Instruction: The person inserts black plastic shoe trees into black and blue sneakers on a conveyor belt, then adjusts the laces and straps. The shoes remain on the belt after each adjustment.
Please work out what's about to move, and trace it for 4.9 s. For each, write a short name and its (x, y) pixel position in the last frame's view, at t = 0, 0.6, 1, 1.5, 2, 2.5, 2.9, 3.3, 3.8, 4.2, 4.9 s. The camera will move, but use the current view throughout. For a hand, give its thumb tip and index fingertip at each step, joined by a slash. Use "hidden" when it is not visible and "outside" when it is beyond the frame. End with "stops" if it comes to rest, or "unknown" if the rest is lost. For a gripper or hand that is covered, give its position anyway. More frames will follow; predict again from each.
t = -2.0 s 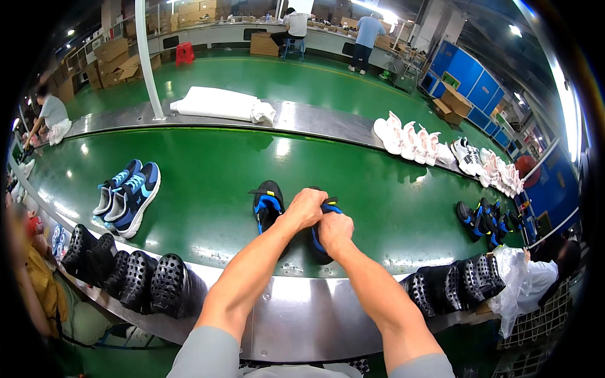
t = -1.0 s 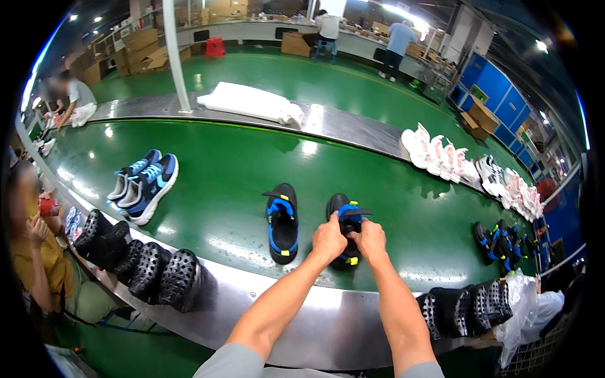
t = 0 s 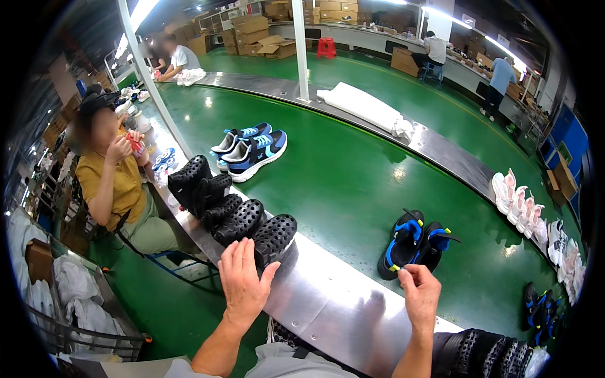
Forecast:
black and blue sneaker: (431, 248) (431, 248) (431, 248) (431, 248) (431, 248) (431, 248) (436, 243) (444, 247) stops
black perforated shoe tree: (274, 236) (371, 304) (388, 288) (403, 262) hidden hidden hidden hidden hidden hidden hidden
left hand: (271, 263)/(251, 242) (381, 294)/(377, 250) (403, 266)/(400, 247) (403, 231)/(407, 217) (412, 232)/(409, 225) (415, 237)/(413, 232) (402, 239)/(405, 219) (395, 248)/(403, 230) (388, 248)/(396, 235) (386, 249)/(389, 235) (391, 251)/(403, 254)
right hand: (401, 272)/(405, 270) (384, 312)/(366, 313) (387, 307)/(398, 317) (412, 267)/(415, 283) (401, 248)/(406, 255) (409, 252)/(410, 255) (418, 249)/(431, 245) (422, 269)/(436, 255) (400, 251)/(413, 232) (398, 257)/(395, 241) (432, 240)/(418, 250)

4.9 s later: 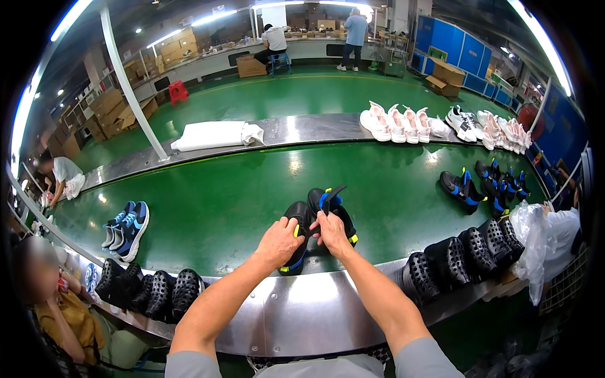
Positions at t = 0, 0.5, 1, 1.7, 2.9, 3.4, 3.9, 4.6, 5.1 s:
black and blue sneaker: (332, 214) (332, 214) (332, 214) (332, 214) (332, 214) (307, 225) (310, 232) (307, 229) (302, 232)
black and blue sneaker: (295, 237) (289, 238) (292, 238) (285, 272) (276, 263) (235, 233) stops
left hand: (288, 243)/(302, 239) (285, 244)/(294, 240) (281, 240)/(274, 216) (266, 267)/(291, 251) (255, 270)/(261, 250) (304, 225)/(288, 208) (297, 226)/(300, 222) (299, 230)/(306, 220) (302, 245)/(301, 244)
right hand: (320, 210)/(315, 226) (314, 214)/(311, 226) (307, 216)/(307, 214) (305, 270)/(307, 268) (331, 222)/(342, 208) (308, 218)/(309, 191) (317, 224)/(306, 220) (305, 235)/(315, 218) (309, 240)/(315, 246)

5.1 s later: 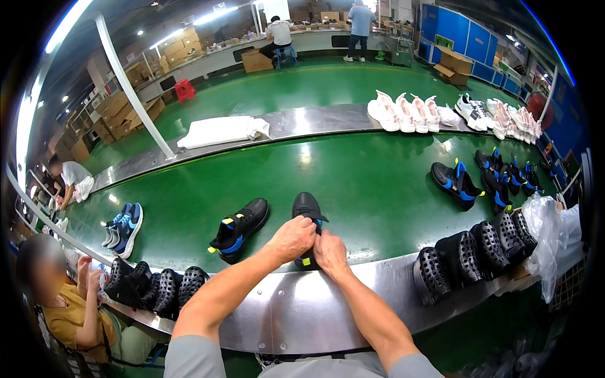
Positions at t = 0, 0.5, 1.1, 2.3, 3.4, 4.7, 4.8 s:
black and blue sneaker: (307, 227) (299, 229) (307, 235) (297, 233) (270, 223) stops
left hand: (308, 240)/(307, 238) (310, 252)/(301, 251) (296, 254)/(290, 254) (282, 235)/(270, 223) outside (400, 342)/(382, 338) (404, 340)/(394, 334)
right hand: (315, 235)/(322, 241) (318, 233)/(314, 246) (309, 220)/(317, 233) (306, 238)/(317, 236) (318, 260)/(319, 256) stops

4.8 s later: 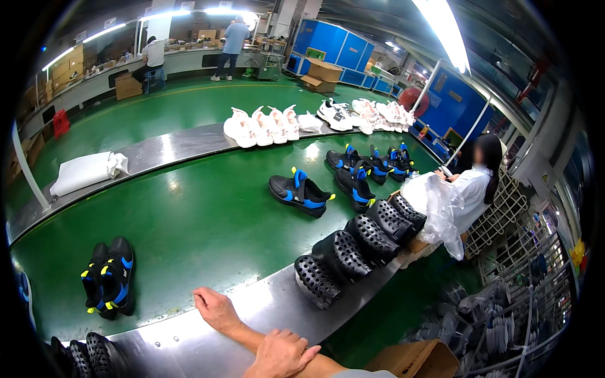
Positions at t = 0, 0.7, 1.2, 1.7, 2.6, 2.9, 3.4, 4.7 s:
left hand: (317, 348)/(304, 346) (182, 289)/(188, 300) stops

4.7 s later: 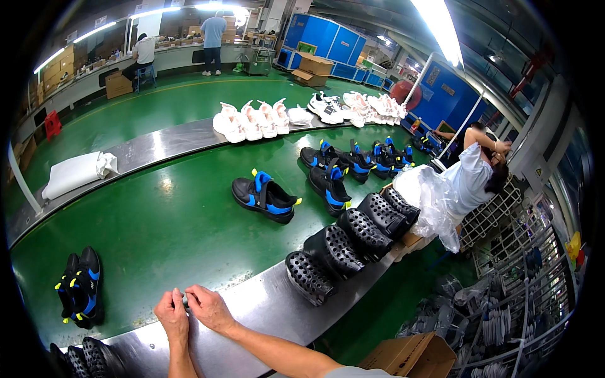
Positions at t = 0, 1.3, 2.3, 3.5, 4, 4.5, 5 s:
left hand: (174, 289)/(180, 299) (178, 290)/(183, 299) (180, 289)/(183, 299) (235, 333)/(247, 314) outside outside (282, 256)/(281, 232)
right hand: (189, 294)/(189, 291) (191, 294)/(191, 290) (192, 293)/(192, 290) (201, 290)/(201, 288) (197, 289)/(196, 287) (198, 290)/(196, 287) (197, 298)/(197, 293)

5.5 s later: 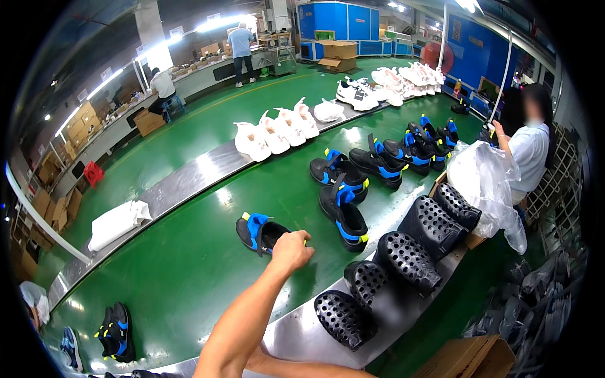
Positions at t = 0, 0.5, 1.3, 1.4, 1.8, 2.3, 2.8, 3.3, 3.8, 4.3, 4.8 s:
black and blue sneaker: (268, 237) (309, 222) (224, 274) (224, 274) (224, 274) (224, 274) (224, 274) (224, 274) (224, 274) (225, 274) (201, 301)
black and blue sneaker: (344, 214) (340, 219) (244, 264) (244, 264) (244, 264) (244, 264) (236, 272) (252, 274) (240, 273) (234, 270) (217, 287)
black perforated shoe tree: (344, 318) (344, 318) (344, 318) (344, 318) (344, 318) (281, 335) (249, 289) hidden hidden hidden hidden
left hand: (310, 249)/(306, 237) (352, 247)/(334, 237) (213, 325)/(204, 314) (216, 336)/(211, 328) (257, 351)/(253, 344) (270, 363)/(267, 310) (217, 273)/(202, 260) (222, 259)/(230, 248) (223, 257)/(224, 249) (240, 304)/(234, 300) outside
right hand: (226, 350)/(224, 342) (216, 348)/(214, 339) (258, 366)/(261, 362) (309, 365)/(316, 358) (355, 343)/(373, 323) (297, 370)/(307, 356) (246, 300)/(261, 311) (239, 277)/(249, 272) (236, 267)/(237, 266) (248, 298)/(248, 280) (221, 336)/(220, 324)

